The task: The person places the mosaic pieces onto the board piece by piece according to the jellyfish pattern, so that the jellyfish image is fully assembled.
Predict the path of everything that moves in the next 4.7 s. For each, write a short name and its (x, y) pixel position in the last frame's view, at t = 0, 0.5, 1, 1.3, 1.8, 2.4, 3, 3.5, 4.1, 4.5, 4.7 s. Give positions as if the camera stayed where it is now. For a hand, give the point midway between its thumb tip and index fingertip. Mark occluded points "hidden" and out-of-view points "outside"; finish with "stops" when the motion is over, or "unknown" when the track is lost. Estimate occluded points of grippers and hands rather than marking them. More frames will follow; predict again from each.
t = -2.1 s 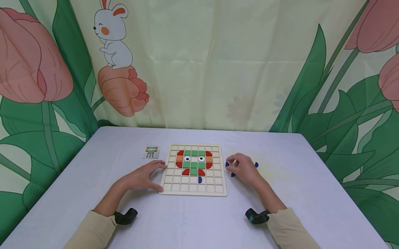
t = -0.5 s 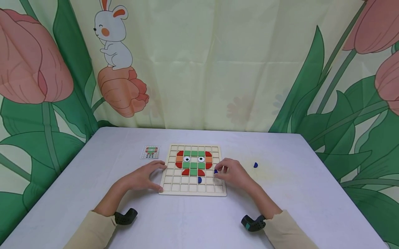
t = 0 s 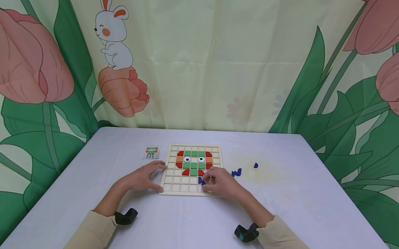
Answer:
blue semicircle mosaic piece: (256, 165) (256, 165) (256, 165) (256, 165) (256, 165) (256, 164) (253, 163) (233, 165) (202, 174) (196, 178) (194, 179)
right hand: (203, 186) (201, 190) (211, 180) (226, 170) (244, 165) (256, 166) (254, 165) (234, 166) (202, 177) (194, 182) (194, 182)

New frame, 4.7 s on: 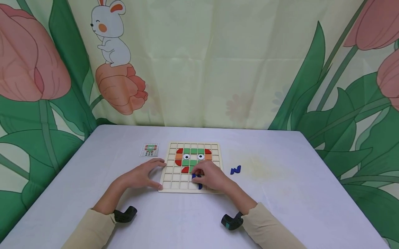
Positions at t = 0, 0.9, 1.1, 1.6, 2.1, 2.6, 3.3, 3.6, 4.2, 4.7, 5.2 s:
blue semicircle mosaic piece: (239, 168) hidden hidden (238, 167) (236, 168) (237, 169) (237, 167) (225, 171) (201, 180) (195, 183) (194, 185)
right hand: (193, 179) (221, 170) (232, 168) (242, 168) (242, 170) (239, 170) (238, 171) (227, 174) (201, 184) (194, 186) (199, 182)

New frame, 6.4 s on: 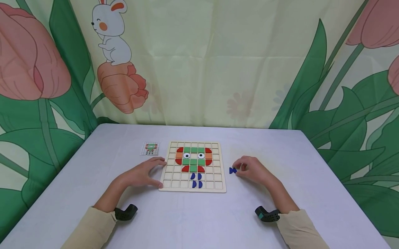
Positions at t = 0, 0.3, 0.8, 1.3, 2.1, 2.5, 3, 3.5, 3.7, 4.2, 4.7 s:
blue semicircle mosaic piece: (234, 170) (237, 170) (235, 168) (233, 167) (232, 168) (226, 169) (202, 172) (188, 174) (186, 174) stops
right hand: (237, 172) (239, 171) (239, 169) (235, 169) (233, 171) (226, 171) (203, 175) (188, 177) (185, 177) (187, 177) (207, 173)

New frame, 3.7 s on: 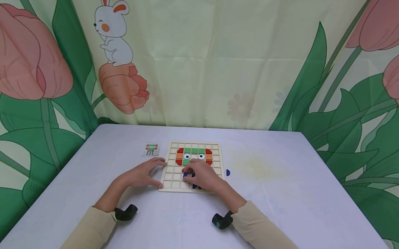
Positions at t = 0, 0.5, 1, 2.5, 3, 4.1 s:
blue semicircle mosaic piece: (228, 172) (228, 172) hidden (228, 171) (213, 172) hidden
right hand: (186, 178) (187, 178) (207, 173) (229, 174) (213, 175) unknown

